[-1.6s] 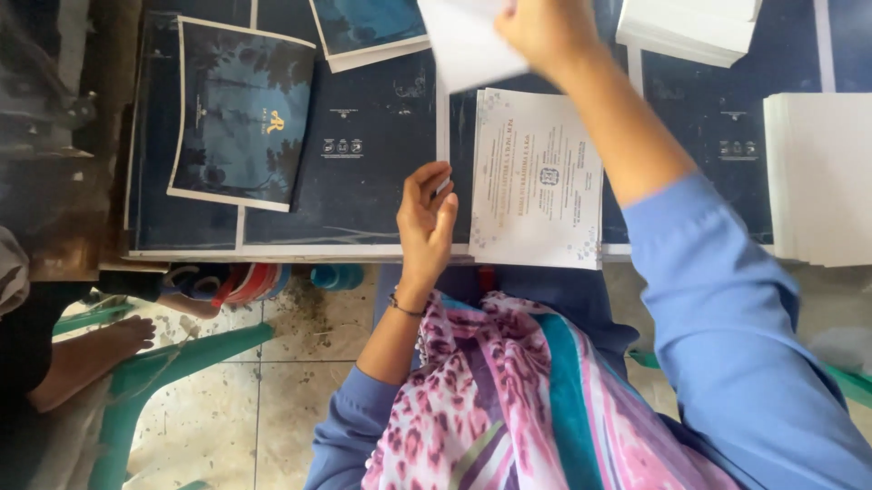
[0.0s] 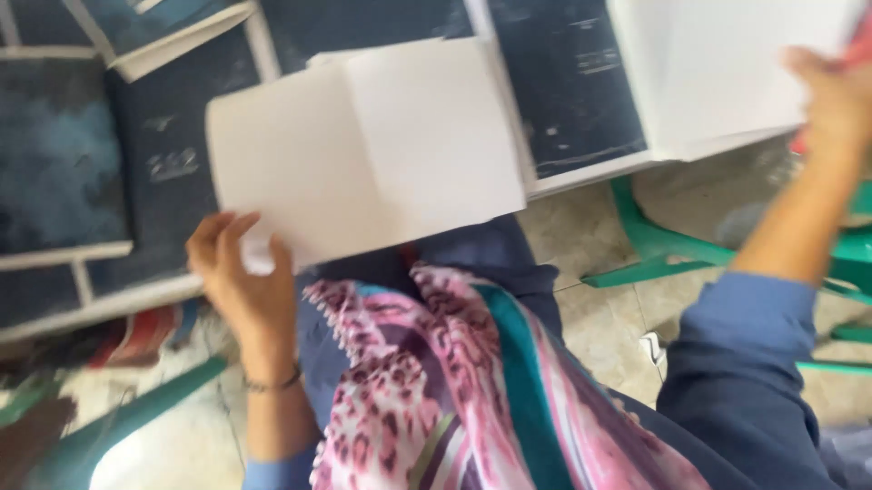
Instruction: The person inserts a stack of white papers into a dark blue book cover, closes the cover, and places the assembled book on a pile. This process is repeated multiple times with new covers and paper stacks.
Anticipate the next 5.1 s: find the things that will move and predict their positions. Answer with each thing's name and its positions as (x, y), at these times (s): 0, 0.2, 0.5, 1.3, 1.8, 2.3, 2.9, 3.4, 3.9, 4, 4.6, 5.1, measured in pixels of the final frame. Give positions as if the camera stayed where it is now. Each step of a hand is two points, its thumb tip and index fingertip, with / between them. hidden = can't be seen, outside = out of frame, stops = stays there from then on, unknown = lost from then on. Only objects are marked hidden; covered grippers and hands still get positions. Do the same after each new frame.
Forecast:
red stick tool: (838, 82) (757, 92) (577, 113) (541, 115) (511, 106) (498, 113) (481, 148) (343, 208) (389, 129) (425, 58) (426, 71) (448, 94)
dark blue and white folded cover: (365, 150) (357, 152) (352, 158) (358, 155) (352, 147) (355, 154) (392, 141) (404, 139) (392, 142) stops
white paper insert: (756, 61) (662, 83) (460, 131) (439, 134) (427, 131) (427, 138) hidden hidden hidden hidden hidden hidden
left hand: (265, 240)/(252, 217) (305, 221)/(301, 199) (400, 219)/(389, 191) (387, 229)/(376, 203) (385, 230)/(381, 201) (312, 301)/(289, 263) (447, 208)/(420, 154) (451, 264)/(464, 250) (224, 142)/(212, 121) (156, 87)/(92, 54) (130, 72)/(83, 37) (137, 12)/outside

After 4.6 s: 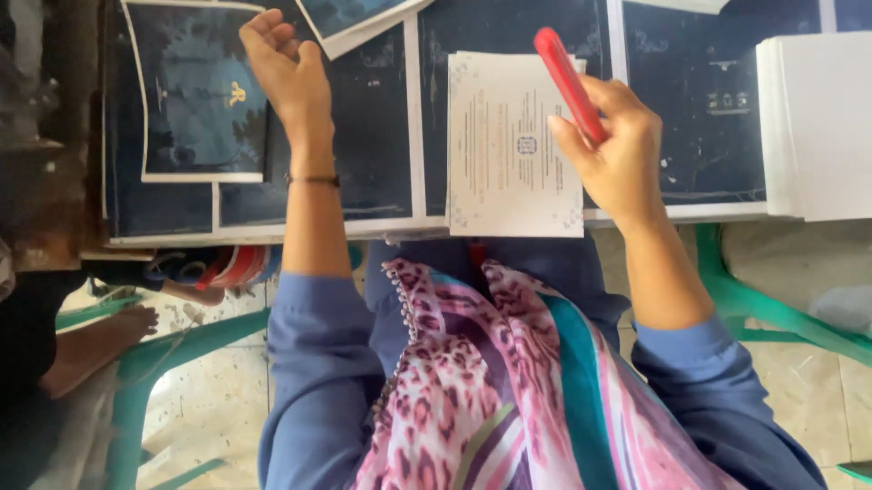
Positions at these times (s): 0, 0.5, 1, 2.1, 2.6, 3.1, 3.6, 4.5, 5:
red stick tool: (575, 95) (587, 119) (590, 108) outside (795, 182) (663, 145) (637, 137) (624, 131) (567, 142)
dark blue and white folded cover: (357, 19) (367, 10) (493, 155) (481, 152) (474, 152) (469, 156) (472, 152) (521, 146) (517, 144)
white paper insert: hidden hidden hidden (843, 134) (686, 140) (556, 151) (546, 149) hidden hidden
left hand: (305, 52)/(281, 18) (323, 4)/outside (441, 176)/(459, 120) (348, 203)/(344, 186) (482, 201)/(484, 179) (478, 215)/(476, 192) (474, 214)/(478, 189) (511, 204)/(517, 174) (559, 266)/(574, 255)
right hand: (555, 119)/(568, 81) (570, 156)/(580, 139) (583, 152)/(588, 131) outside (744, 169)/(782, 138) (612, 178)/(628, 157) (598, 179)/(621, 171) (591, 170)/(590, 185) (599, 164)/(598, 134)

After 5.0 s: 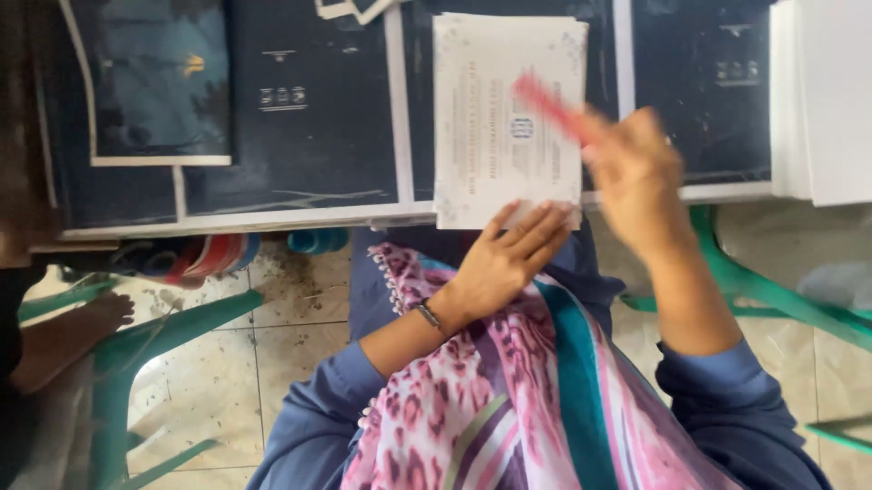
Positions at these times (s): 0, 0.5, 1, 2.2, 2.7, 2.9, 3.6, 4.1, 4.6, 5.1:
red stick tool: (561, 116) (469, 98) (595, 38) (575, 116) (569, 105) (643, 118) outside outside (864, 220) (679, 124)
dark blue and white folded cover: (508, 120) (527, 117) (527, 117) (527, 117) (527, 117) hidden hidden hidden hidden hidden
dark blue and white folded cover: (368, 7) (368, 7) (368, 7) (388, 68) (468, 149) (476, 120) (464, 136) (472, 135) (468, 131) (461, 136)
white paper insert: hidden hidden hidden hidden hidden hidden (844, 105) (862, 104) (787, 113) (558, 132)
left hand: (550, 249)/(566, 237) (522, 245)/(536, 230) outside (420, 131)/(403, 117) (395, 203)/(400, 187) (309, 210)/(311, 188) (324, 201)/(326, 194) (353, 191)/(355, 184) (442, 184)/(446, 162) (469, 204)/(466, 177)
right hand: (595, 140)/(595, 108) (481, 99)/(437, 79) (616, 73)/(609, 40) (561, 133)/(547, 131) (552, 176)/(551, 147) (618, 176)/(621, 154) outside outside outside/(862, 149) (610, 157)/(638, 132)

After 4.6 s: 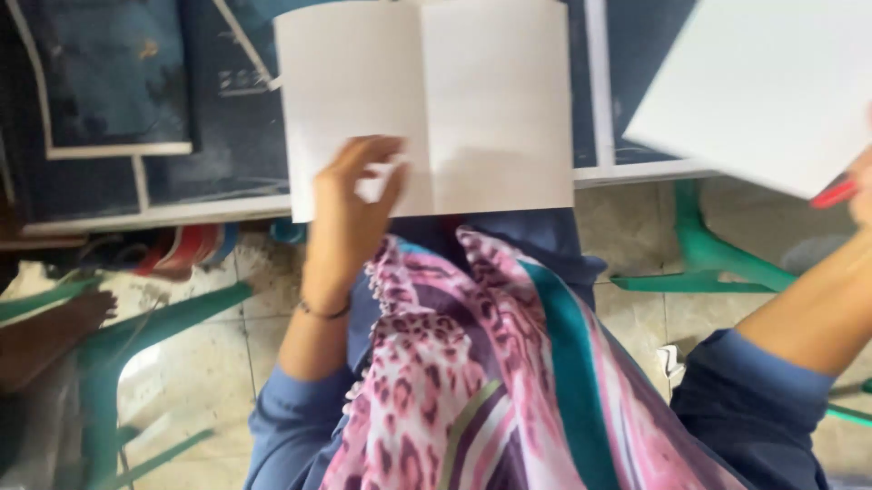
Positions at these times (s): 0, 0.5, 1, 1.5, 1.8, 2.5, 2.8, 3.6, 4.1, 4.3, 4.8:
red stick tool: (838, 192) (644, 96) (625, 96) (587, 91) (565, 83) (604, 56) (422, 167) (547, 30) (467, 100) (457, 127) (621, 122)
dark blue and white folded cover: (425, 109) (423, 115) (425, 110) (430, 104) (408, 88) (496, 110) (491, 105) (449, 112) (449, 112) (449, 112) hidden
white paper insert: (763, 84) (522, 109) (513, 109) (504, 105) (484, 98) hidden hidden hidden hidden hidden hidden
dark blue and white folded cover: (256, 27) (256, 27) (256, 27) (256, 27) (256, 27) (256, 27) (256, 27) outside (278, 71) (358, 57) (448, 99)
left hand: (401, 166)/(404, 143) (437, 187)/(432, 158) (437, 188)/(430, 163) (391, 256)/(396, 229) (364, 177)/(358, 148) (524, 233)/(535, 190) (513, 245)/(531, 225) (270, 59)/(271, 60) (262, 123)/(253, 113) (389, 174)/(399, 158) (304, 189)/(311, 170)
right hand: (854, 135)/(837, 119) (576, 133)/(604, 106) (567, 137)/(597, 116) (552, 142)/(582, 134) (538, 127)/(566, 135) (602, 105)/(606, 73) (459, 132)/(429, 123) (572, 62)/(566, 23) (446, 181)/(466, 120) (469, 161)/(470, 133) (619, 157)/(634, 150)

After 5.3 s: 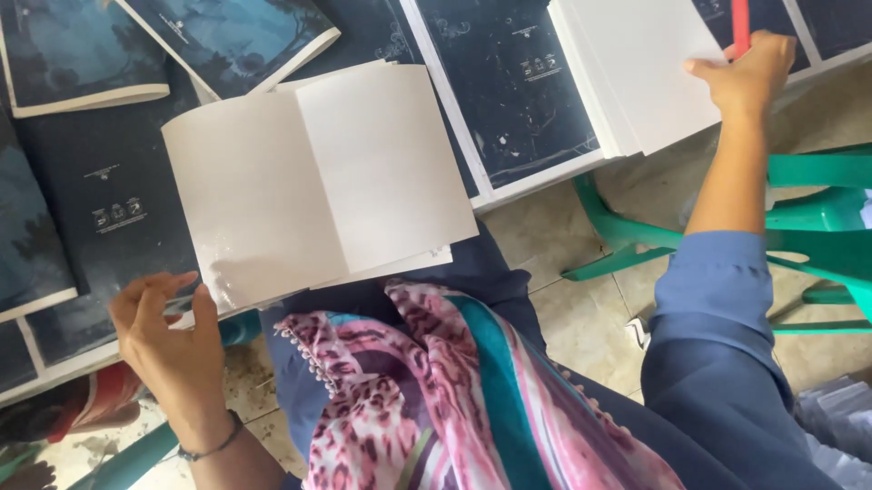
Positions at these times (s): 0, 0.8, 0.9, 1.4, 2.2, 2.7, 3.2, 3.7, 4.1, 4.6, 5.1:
red stick tool: (741, 27) (509, 127) (497, 126) (487, 132) (438, 136) (436, 173) (301, 163) (397, 98) (458, 79) (476, 78) (329, 309)
dark blue and white folded cover: (320, 184) (320, 184) (321, 183) (323, 183) (287, 193) (350, 172) (348, 182) (355, 161) stops
white paper insert: (647, 65) (411, 157) (402, 159) (398, 160) (370, 171) hidden hidden hidden hidden hidden hidden
dark blue and white folded cover: (82, 52) (82, 52) (82, 52) (82, 52) (82, 52) (82, 52) (82, 52) (82, 52) (9, 4) outside (242, 162)
left hand: (198, 295)/(194, 279) (348, 248)/(338, 216) (347, 251)/(336, 219) (347, 255)/(338, 221) (250, 303)/(205, 246) (417, 267)/(412, 229) (415, 290)/(430, 259) (82, 88)/(59, 73) (23, 29)/(29, 37) outside (129, 139)/(139, 144)
right hand: (685, 63)/(731, 56) (467, 164)/(478, 142) (460, 166)/(471, 144) (456, 173)/(477, 154) (425, 189)/(450, 179) (439, 215)/(449, 180) (322, 132)/(262, 129) (430, 114)/(392, 93) (484, 95)/(481, 75) (486, 96)/(504, 92) (328, 270)/(312, 250)

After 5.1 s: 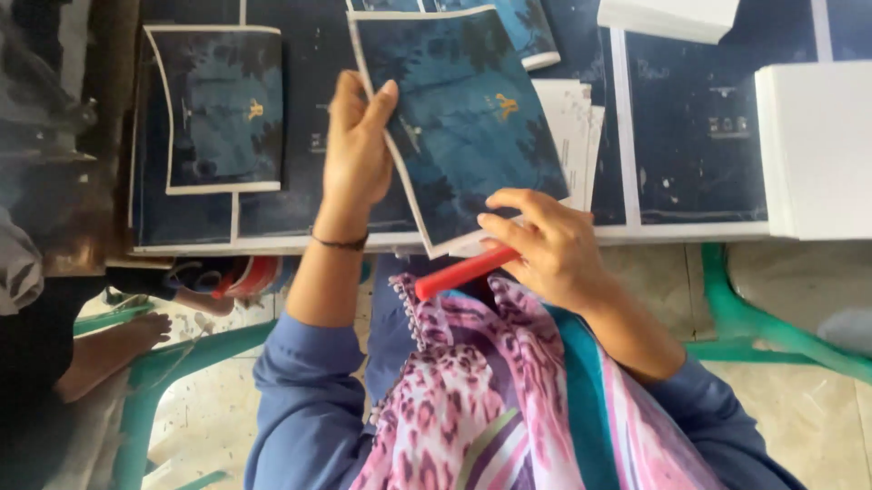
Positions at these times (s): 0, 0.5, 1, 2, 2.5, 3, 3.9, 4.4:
red stick tool: (474, 268) (472, 247) (482, 233) (636, 213) outside (808, 224) (653, 195) (633, 169)
dark blue and white folded cover: (461, 125) (478, 151) (486, 146) (485, 180) (487, 180) (487, 180) (480, 178) (478, 176)
white paper insert: hidden hidden hidden (853, 155) (840, 154) (707, 167) (555, 174) (558, 170)
left hand: (369, 85)/(372, 91) (450, 237)/(451, 223) (455, 237)/(457, 224) (366, 256)/(359, 230) (356, 233)/(350, 216) (471, 227)/(473, 204) (485, 246)/(481, 227) (483, 245)/(482, 226)
right hand: (484, 236)/(483, 214) (456, 257)/(462, 238) (460, 260)/(470, 244) (641, 236)/(654, 242) outside (753, 205)/(789, 197) (607, 207)/(628, 191) (592, 207)/(617, 200)

